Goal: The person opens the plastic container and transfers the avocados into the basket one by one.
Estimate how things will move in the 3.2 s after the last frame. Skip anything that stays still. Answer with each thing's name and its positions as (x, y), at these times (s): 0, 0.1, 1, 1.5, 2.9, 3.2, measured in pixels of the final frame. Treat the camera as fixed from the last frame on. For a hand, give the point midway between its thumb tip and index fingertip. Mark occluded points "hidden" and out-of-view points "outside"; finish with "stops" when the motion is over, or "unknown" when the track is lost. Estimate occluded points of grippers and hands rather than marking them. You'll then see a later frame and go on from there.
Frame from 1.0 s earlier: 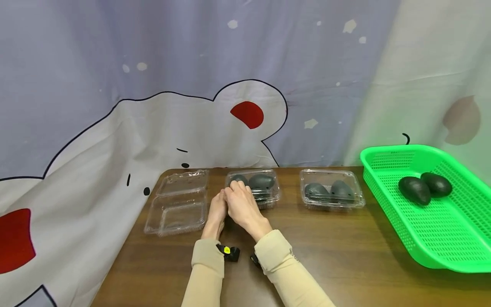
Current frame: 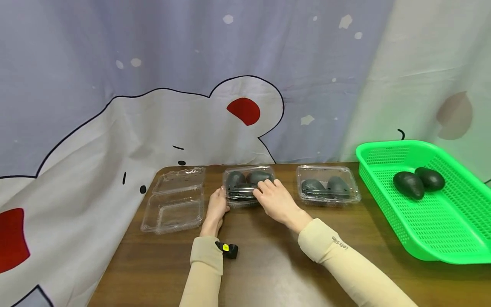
clear plastic clamshell container: (249, 186) (249, 186) (248, 186) (249, 183) (251, 176) (252, 176)
right hand: (260, 196) (260, 195) (262, 178) (262, 168) (258, 138) (257, 138)

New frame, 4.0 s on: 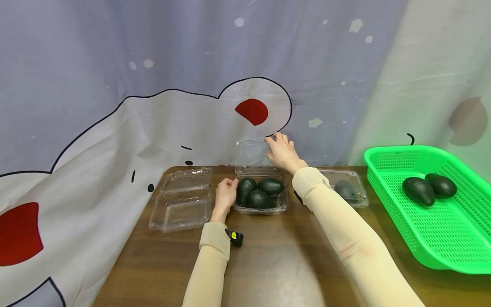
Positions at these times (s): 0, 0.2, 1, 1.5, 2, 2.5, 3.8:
dark green avocado: (271, 187) (271, 187) (269, 186) (270, 187) (270, 187) (270, 187) (314, 153)

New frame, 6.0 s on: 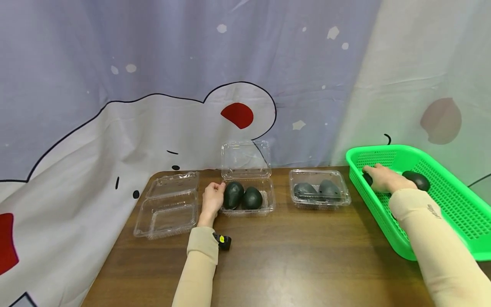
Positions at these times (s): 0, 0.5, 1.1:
dark green avocado: (373, 178) (383, 196) (383, 196)
right hand: (364, 178) (364, 170) (341, 151)

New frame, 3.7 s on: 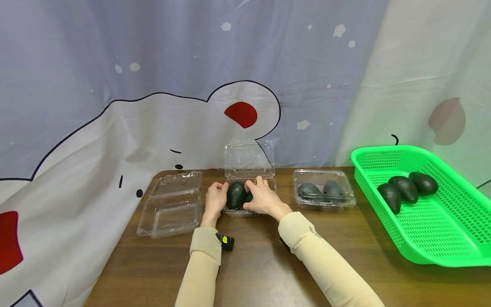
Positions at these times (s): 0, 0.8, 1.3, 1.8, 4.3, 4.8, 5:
dark green avocado: (255, 198) (254, 196) (254, 196) (269, 177) hidden hidden (445, 217)
right hand: (245, 198) (246, 198) (247, 198) (260, 181) unknown

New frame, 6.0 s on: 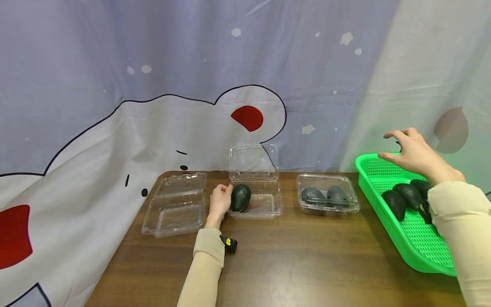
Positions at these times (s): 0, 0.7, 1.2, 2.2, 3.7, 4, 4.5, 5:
dark green avocado: (240, 198) (240, 198) (240, 198) (241, 198) (241, 196) (246, 192) (267, 184) (307, 168)
right hand: (378, 146) (311, 148) (268, 160) (240, 187) (239, 188) (243, 185) (264, 177) (303, 161)

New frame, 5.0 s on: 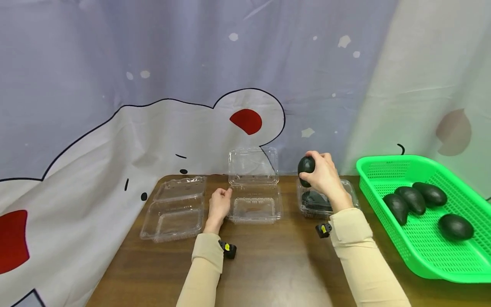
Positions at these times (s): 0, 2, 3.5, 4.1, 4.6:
dark green avocado: (306, 171) hidden (382, 196) stops
left hand: (230, 192) (230, 192) (228, 190) (225, 185) (242, 182)

